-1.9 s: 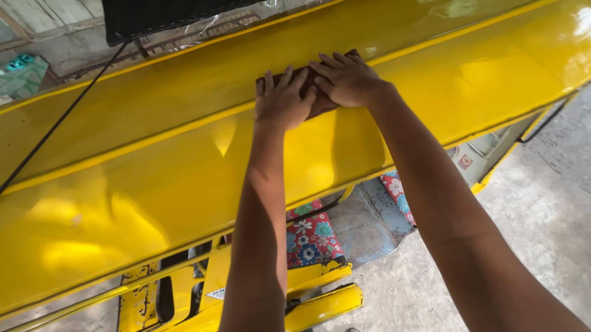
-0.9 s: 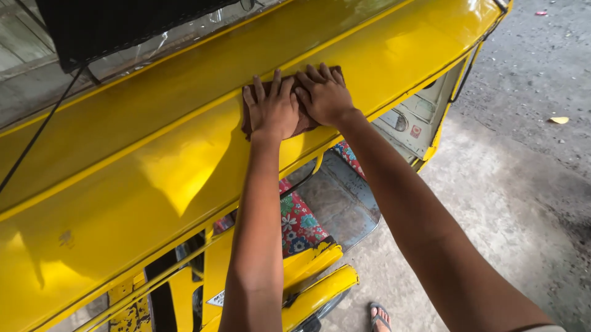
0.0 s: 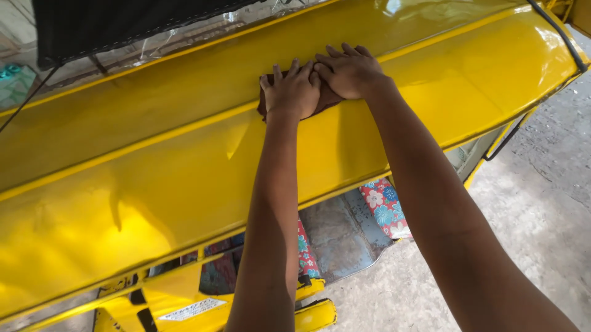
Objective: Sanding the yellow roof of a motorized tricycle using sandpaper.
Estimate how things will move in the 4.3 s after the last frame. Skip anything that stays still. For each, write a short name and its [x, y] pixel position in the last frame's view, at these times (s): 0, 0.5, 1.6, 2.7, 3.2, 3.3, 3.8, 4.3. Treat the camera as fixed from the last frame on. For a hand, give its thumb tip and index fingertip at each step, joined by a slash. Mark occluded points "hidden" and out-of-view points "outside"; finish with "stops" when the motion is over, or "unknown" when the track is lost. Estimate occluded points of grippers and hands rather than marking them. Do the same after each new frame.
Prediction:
brown sandpaper sheet: [312, 89] [299, 139] [343, 54] [383, 89] [403, 54] [403, 44] [395, 28] [400, 53]
left hand: [315, 77]/[309, 60] [302, 131]/[295, 104] [347, 39]/[337, 25] [389, 79]/[383, 53] [414, 41]/[407, 17] [414, 29]/[403, 7] [406, 9]/outside [409, 40]/[395, 18]
right hand: [318, 69]/[319, 53] [305, 125]/[307, 95] [348, 34]/[347, 20] [395, 74]/[399, 44] [418, 36]/[419, 8] [416, 24]/outside [406, 9]/outside [412, 32]/[408, 4]

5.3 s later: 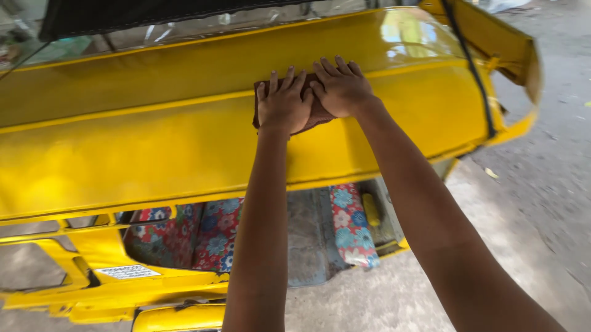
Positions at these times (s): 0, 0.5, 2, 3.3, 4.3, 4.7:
brown sandpaper sheet: [307, 101] [255, 88] [185, 104] [27, 145] [7, 108] [2, 114]
left hand: [310, 92]/[303, 71] [251, 74]/[244, 61] [176, 94]/[177, 79] [13, 142]/[18, 120] outside outside
right hand: [315, 86]/[318, 63] [257, 69]/[261, 53] [179, 86]/[187, 72] [13, 138]/[28, 113] outside/[9, 83] outside/[6, 88]

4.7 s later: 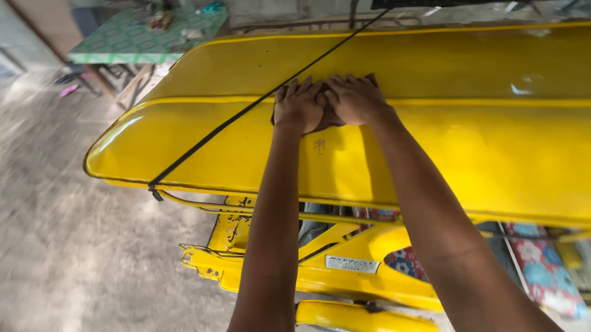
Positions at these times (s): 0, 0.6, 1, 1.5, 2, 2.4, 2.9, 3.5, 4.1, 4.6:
brown sandpaper sheet: [326, 105] [325, 130] [365, 103] [399, 89] [425, 147] [446, 170] [479, 122] [499, 110] [547, 194] [586, 178]
left hand: [322, 94]/[319, 77] [323, 123]/[323, 101] [365, 92]/[363, 74] [402, 81]/[399, 64] [428, 145]/[433, 117] [451, 168]/[461, 138] [487, 114]/[490, 92] [512, 101]/[509, 81] [561, 197]/[573, 160] outside
right hand: [329, 91]/[331, 76] [326, 122]/[333, 100] [369, 92]/[371, 76] [404, 81]/[408, 64] [432, 143]/[446, 115] [456, 165]/[476, 136] [492, 111]/[500, 93] [515, 95]/[518, 80] [569, 192]/[588, 160] outside

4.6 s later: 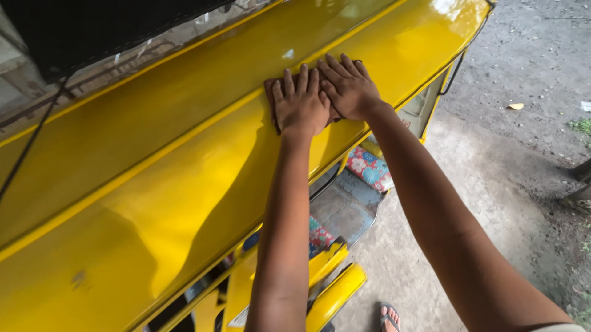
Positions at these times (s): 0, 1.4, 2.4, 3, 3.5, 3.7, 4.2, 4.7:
brown sandpaper sheet: [319, 97] [369, 48] [413, 9] [413, 5] [425, 35] [426, 36] [418, 5] outside
left hand: [323, 93]/[314, 69] [378, 40]/[368, 22] outside outside [438, 26]/[427, 9] [437, 28]/[425, 10] outside outside
right hand: [324, 87]/[322, 61] [379, 34]/[373, 16] outside outside [434, 25]/[427, 6] [432, 22]/[425, 4] outside outside

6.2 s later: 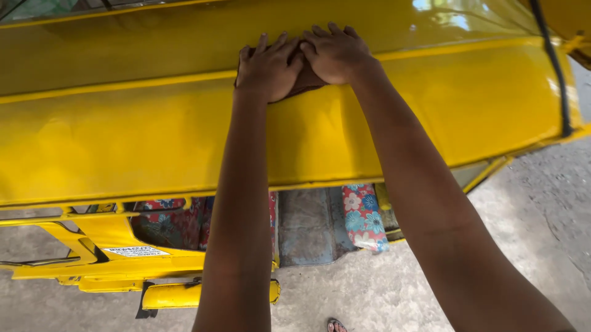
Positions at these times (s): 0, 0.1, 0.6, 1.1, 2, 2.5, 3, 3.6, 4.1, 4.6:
brown sandpaper sheet: [297, 68] [292, 66] [289, 84] [206, 124] [171, 72] [100, 92] outside outside outside outside
left hand: [300, 58]/[293, 37] [296, 54]/[288, 35] [289, 81]/[285, 53] [202, 125]/[199, 91] [164, 63]/[164, 45] [88, 88]/[88, 64] outside outside outside outside
right hand: [305, 47]/[309, 30] [299, 44]/[302, 29] [295, 69]/[300, 47] [209, 114]/[215, 81] [165, 55]/[176, 38] [91, 80]/[104, 58] outside outside outside outside

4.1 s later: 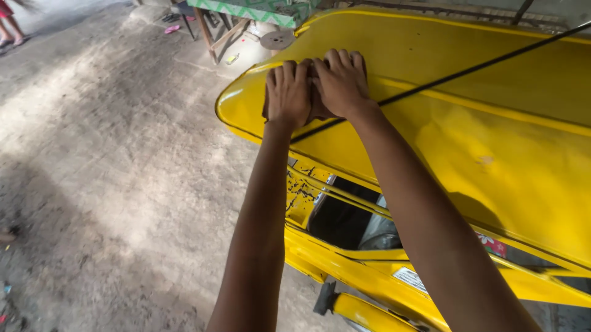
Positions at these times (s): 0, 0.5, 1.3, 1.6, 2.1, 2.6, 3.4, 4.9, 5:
brown sandpaper sheet: [314, 92] [304, 71] [295, 81] [279, 101] [248, 139] [305, 104] [318, 86] [340, 97] [347, 96]
left hand: [313, 84]/[307, 59] [302, 60]/[308, 52] [290, 71]/[303, 59] [276, 93]/[290, 74] [249, 138]/[264, 111] [303, 98]/[320, 78] [313, 78]/[330, 63] [337, 92]/[361, 74] [345, 92]/[368, 75]
right hand: [315, 80]/[317, 61] [304, 59]/[309, 50] [292, 72]/[306, 57] [274, 89]/[295, 74] [242, 130]/[263, 110] [301, 91]/[324, 74] [314, 71]/[336, 61] [343, 81]/[367, 74] [348, 83]/[372, 75]

